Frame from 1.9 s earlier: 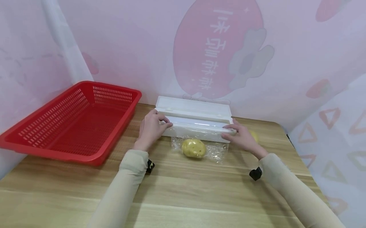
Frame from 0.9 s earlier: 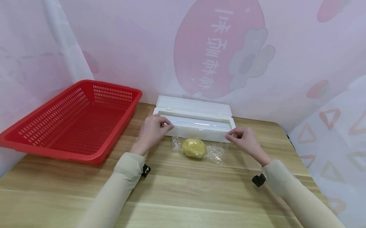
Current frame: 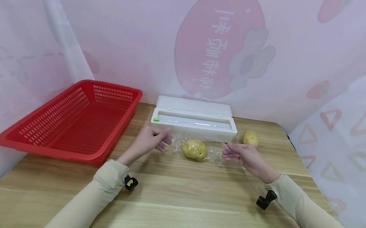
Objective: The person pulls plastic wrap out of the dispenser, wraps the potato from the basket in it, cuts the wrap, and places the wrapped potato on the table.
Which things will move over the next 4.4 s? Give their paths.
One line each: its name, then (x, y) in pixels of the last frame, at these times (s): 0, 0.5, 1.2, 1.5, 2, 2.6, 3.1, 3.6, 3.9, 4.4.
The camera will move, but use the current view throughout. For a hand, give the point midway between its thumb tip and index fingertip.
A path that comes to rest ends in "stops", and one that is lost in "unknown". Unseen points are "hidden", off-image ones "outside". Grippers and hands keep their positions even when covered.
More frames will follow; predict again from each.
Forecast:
yellow potato: (194, 149) (194, 149) (194, 149) (194, 149) (195, 152) (191, 162) (188, 163) (188, 165) (188, 164) (188, 161)
clear plastic wrap sheet: (198, 149) (197, 152) (196, 152) (196, 152) (197, 152) (195, 165) (190, 166) (189, 167) (190, 167) (189, 165)
left hand: (165, 135) (166, 147) (168, 149) (169, 150) (171, 149) (173, 153) (177, 152) (177, 152) (178, 155) (186, 184)
right hand: (219, 147) (216, 157) (211, 158) (211, 157) (213, 156) (188, 153) (184, 156) (187, 155) (193, 156) (200, 162)

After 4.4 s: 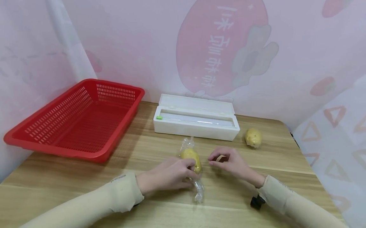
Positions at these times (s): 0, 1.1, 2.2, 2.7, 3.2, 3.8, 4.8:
clear plastic wrap sheet: (192, 163) (189, 156) (185, 157) (186, 158) (186, 159) stops
left hand: (189, 182) (180, 160) (177, 153) (177, 160) (177, 159) (180, 158) (180, 158)
right hand: (202, 161) (185, 162) (183, 153) (181, 152) (183, 156) stops

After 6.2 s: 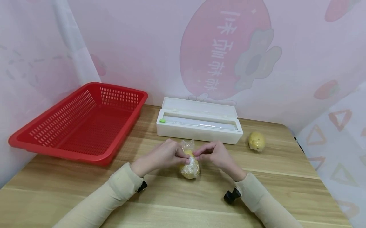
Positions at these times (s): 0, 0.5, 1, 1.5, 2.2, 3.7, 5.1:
left hand: (183, 161) (183, 161) (181, 165) (181, 164) (182, 160) (179, 168) (184, 159)
right hand: (189, 156) (188, 155) (187, 165) (189, 164) (183, 160) (184, 152) (184, 159)

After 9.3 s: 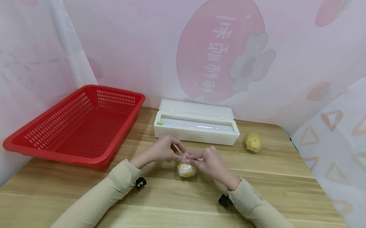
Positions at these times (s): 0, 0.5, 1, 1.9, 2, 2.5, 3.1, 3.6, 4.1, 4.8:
yellow potato: (186, 167) (186, 167) (187, 167) (187, 166) (187, 166) (187, 166) (188, 163) (192, 157) (195, 159) (196, 160)
clear plastic wrap sheet: (185, 167) (186, 167) (186, 166) (186, 165) (187, 166) (187, 166) (188, 163) (192, 157) (195, 158) (196, 159)
left hand: (178, 156) (179, 156) (179, 156) (179, 158) (177, 159) (173, 166) (178, 161) (184, 153) (186, 149) (188, 151)
right hand: (178, 159) (179, 157) (180, 157) (189, 158) (192, 160) (188, 164) (185, 162) (191, 151) (192, 154) (195, 155)

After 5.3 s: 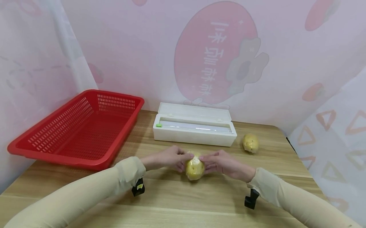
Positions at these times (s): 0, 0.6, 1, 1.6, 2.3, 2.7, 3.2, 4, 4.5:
yellow potato: (195, 168) (194, 169) (194, 168) (195, 166) (193, 165) (193, 164) (198, 162) (240, 151) (273, 138)
clear plastic wrap sheet: (195, 168) (194, 168) (194, 168) (195, 166) (193, 165) (193, 164) (198, 162) (240, 151) (273, 138)
left hand: (186, 158) (185, 161) (184, 158) (188, 167) (185, 170) (186, 168) (185, 159) (182, 157) (181, 158)
right hand: (193, 160) (192, 161) (193, 162) (193, 164) (190, 162) (187, 163) (190, 160) (232, 151) (265, 137)

